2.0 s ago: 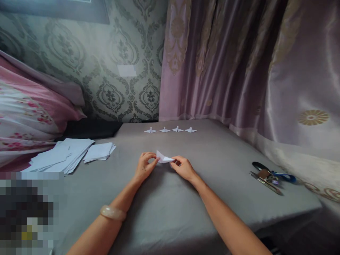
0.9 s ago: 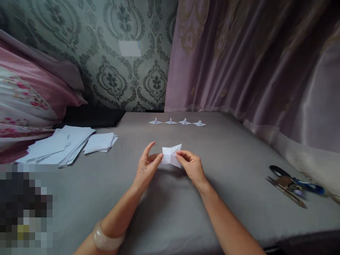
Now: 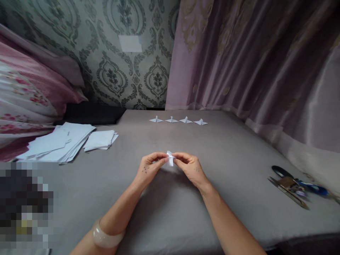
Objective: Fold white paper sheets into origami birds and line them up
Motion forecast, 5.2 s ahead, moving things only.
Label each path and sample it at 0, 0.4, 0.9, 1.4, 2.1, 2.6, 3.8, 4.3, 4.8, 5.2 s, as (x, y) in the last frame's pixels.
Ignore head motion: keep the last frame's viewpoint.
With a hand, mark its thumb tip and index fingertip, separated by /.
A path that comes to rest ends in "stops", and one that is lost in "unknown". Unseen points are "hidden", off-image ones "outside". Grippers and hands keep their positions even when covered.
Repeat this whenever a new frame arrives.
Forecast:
left hand: (168, 158)/(169, 158) (168, 159)/(168, 159) (171, 159)/(167, 160) (172, 160)/(168, 156) (168, 157)/(165, 155) (175, 163)/(173, 165) (171, 159)/(170, 164) (158, 155)/(159, 155) (160, 158)/(162, 158) (167, 160)/(171, 156)

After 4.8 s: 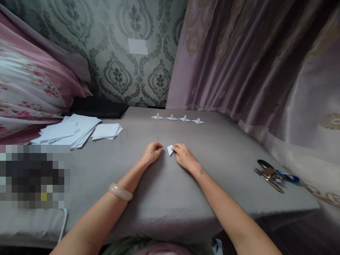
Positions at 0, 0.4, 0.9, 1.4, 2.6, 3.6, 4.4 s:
left hand: (162, 149)/(163, 149) (167, 151)/(171, 148) (168, 151)/(171, 148) (168, 146)/(169, 148) (168, 146)/(167, 148) (166, 151)/(172, 151) (171, 150)/(174, 151)
right hand: (178, 152)/(170, 151) (177, 150)/(172, 147) (175, 151)/(172, 149) (176, 146)/(174, 149) (175, 147)/(175, 150) (180, 152)/(172, 148) (181, 149)/(176, 147)

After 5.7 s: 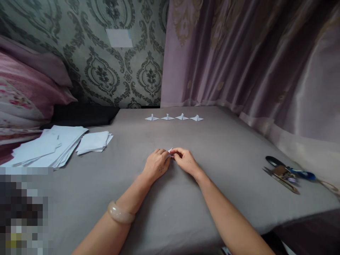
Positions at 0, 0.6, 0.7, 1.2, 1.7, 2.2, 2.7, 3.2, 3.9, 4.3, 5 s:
left hand: (169, 157)/(170, 156) (167, 149)/(171, 150) (169, 150)/(172, 151) (164, 156)/(170, 155) (163, 160)/(169, 155) (163, 160)/(169, 155) (165, 156)/(167, 156) (165, 154)/(166, 155) (166, 154)/(169, 154) (166, 163)/(170, 162) (162, 154)/(165, 155)
right hand: (175, 155)/(169, 153) (173, 149)/(175, 145) (173, 149)/(175, 146) (174, 154)/(173, 154) (176, 156)/(169, 154) (175, 161)/(169, 156) (174, 157)/(171, 158) (173, 154)/(173, 157) (173, 154)/(172, 154) (178, 159)/(168, 154) (181, 157)/(173, 155)

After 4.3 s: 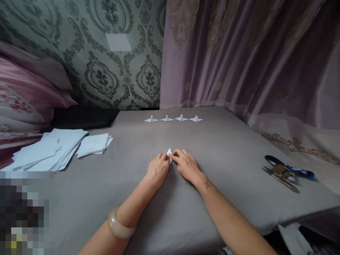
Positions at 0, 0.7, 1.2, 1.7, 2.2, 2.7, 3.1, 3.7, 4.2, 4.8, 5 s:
folded white origami paper: (169, 155) (169, 157) (170, 151) (171, 143) (175, 148) (173, 151) (172, 154) (170, 155) (170, 154) (172, 159) (172, 159)
left hand: (166, 164)/(169, 163) (162, 156)/(165, 156) (167, 151)/(167, 153) (166, 147)/(166, 148) (167, 148)/(169, 151) (170, 151)/(170, 150) (172, 153)/(171, 154) (173, 153)/(169, 149) (174, 154)/(174, 153) (176, 157)/(176, 159) (177, 157)/(176, 160)
right hand: (177, 160)/(167, 155) (180, 158)/(173, 156) (180, 153)/(174, 147) (178, 150)/(176, 147) (179, 147)/(177, 148) (177, 150)/(174, 150) (174, 152)/(172, 152) (172, 153)/(169, 150) (174, 152)/(175, 150) (177, 150)/(178, 151) (177, 150)/(180, 147)

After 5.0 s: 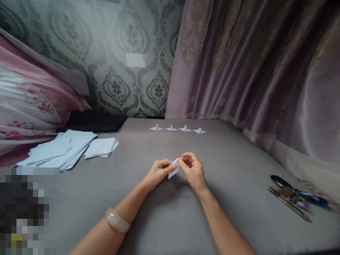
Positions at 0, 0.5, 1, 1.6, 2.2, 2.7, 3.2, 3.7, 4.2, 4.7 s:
left hand: (179, 166)/(178, 170) (179, 166)/(179, 170) (179, 167)/(177, 171) (176, 163)/(174, 166) (171, 165)/(173, 165) (169, 164)/(174, 164) (169, 166)/(173, 165) (168, 166)/(171, 167) stops
right hand: (180, 160)/(182, 157) (178, 161)/(177, 163) (179, 160)/(178, 165) (175, 161)/(174, 162) (176, 164)/(177, 163) (177, 166)/(172, 164) (177, 168)/(174, 164) (176, 167)/(173, 166) (178, 166)/(175, 167) (177, 165)/(176, 167)

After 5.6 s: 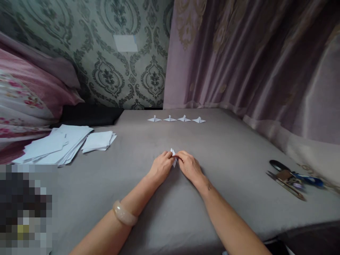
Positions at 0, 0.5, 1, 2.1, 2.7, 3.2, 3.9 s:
left hand: (171, 162)/(175, 163) (169, 164)/(174, 162) (166, 157)/(170, 157) (172, 154)/(173, 155) (169, 159)/(175, 156) (172, 155)/(174, 156) (172, 155)/(173, 156)
right hand: (179, 158)/(173, 157) (179, 162)/(174, 162) (182, 159)/(175, 157) (176, 157)/(177, 154) (183, 157)/(176, 156) (181, 156)/(179, 159) (181, 155)/(181, 159)

